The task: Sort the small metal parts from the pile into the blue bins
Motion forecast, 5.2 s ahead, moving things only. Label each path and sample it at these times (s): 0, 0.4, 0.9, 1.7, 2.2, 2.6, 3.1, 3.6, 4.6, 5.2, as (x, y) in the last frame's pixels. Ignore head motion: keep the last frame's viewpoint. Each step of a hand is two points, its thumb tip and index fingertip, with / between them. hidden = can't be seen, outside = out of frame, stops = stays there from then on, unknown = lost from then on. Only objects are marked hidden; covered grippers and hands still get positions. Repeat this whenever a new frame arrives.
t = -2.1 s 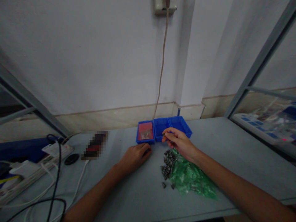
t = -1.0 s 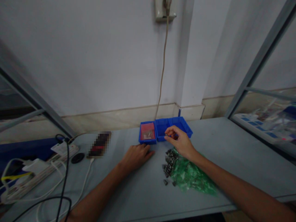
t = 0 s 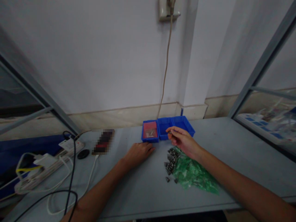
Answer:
right hand: (171, 130)/(167, 131) (167, 135)/(166, 130) (166, 138)/(167, 134) (171, 130)/(169, 131) (172, 129)/(169, 129) (169, 135)/(167, 130) (169, 131)/(168, 131) stops

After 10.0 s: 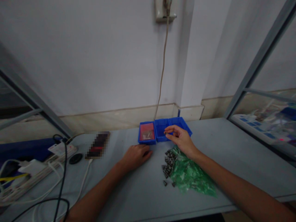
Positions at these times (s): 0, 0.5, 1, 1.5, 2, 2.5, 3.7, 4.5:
small dark metal part: (165, 133) (168, 131) (167, 133) (164, 134) (164, 134) (161, 139) (158, 142) (168, 135)
right hand: (165, 135)/(166, 130) (170, 130)/(168, 131) (166, 135)/(167, 131) (166, 134)/(166, 134) (165, 134)/(163, 133) (161, 141)/(161, 138) (160, 145)/(158, 141) (169, 133)/(166, 135)

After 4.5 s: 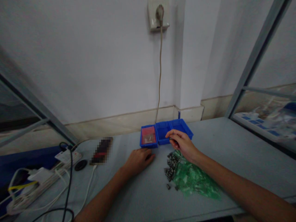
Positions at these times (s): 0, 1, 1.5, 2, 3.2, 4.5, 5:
right hand: (169, 135)/(167, 137) (172, 133)/(172, 134) (172, 132)/(170, 133) (166, 137)/(166, 133) (166, 140)/(167, 134) (171, 131)/(171, 134) (166, 138)/(167, 137)

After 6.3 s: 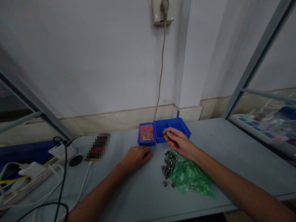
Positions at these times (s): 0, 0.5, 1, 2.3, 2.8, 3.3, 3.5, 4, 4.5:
small dark metal part: (165, 134) (161, 142) (169, 131) (163, 153) (164, 153) (161, 150) (161, 149) (165, 155) (162, 153)
right hand: (167, 133)/(165, 133) (161, 145)/(161, 139) (170, 129)/(170, 130) (163, 157)/(166, 155) (168, 154)/(165, 154) (163, 151)/(163, 152) (163, 151)/(162, 151) (168, 160)/(165, 154) (162, 155)/(163, 156)

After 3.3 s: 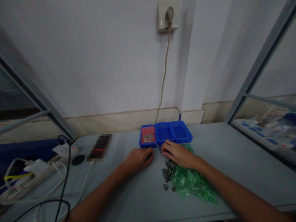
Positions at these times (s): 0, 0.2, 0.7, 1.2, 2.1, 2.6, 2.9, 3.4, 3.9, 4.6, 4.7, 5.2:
small dark metal part: (162, 152) (162, 151) (166, 157) (162, 155) (164, 148) (163, 146) (164, 144) (164, 140) (166, 138) stops
left hand: (153, 156)/(151, 155) (152, 156)/(151, 155) (152, 156)/(151, 155) (153, 157)/(152, 156) (159, 159)/(160, 153) (158, 158)/(156, 157) (155, 156)/(152, 156) (153, 155)/(152, 156) (152, 154)/(150, 154) (152, 154)/(150, 154) (152, 154)/(150, 153) (154, 155)/(153, 149)
right hand: (164, 153)/(164, 154) (164, 153)/(163, 153) (169, 162)/(166, 156) (163, 158)/(164, 158) (166, 151)/(165, 149) (165, 147)/(164, 148) (165, 145)/(164, 146) (165, 141)/(163, 143) (167, 136)/(165, 139) (168, 136)/(165, 138) (168, 137)/(164, 138) (168, 140)/(164, 139)

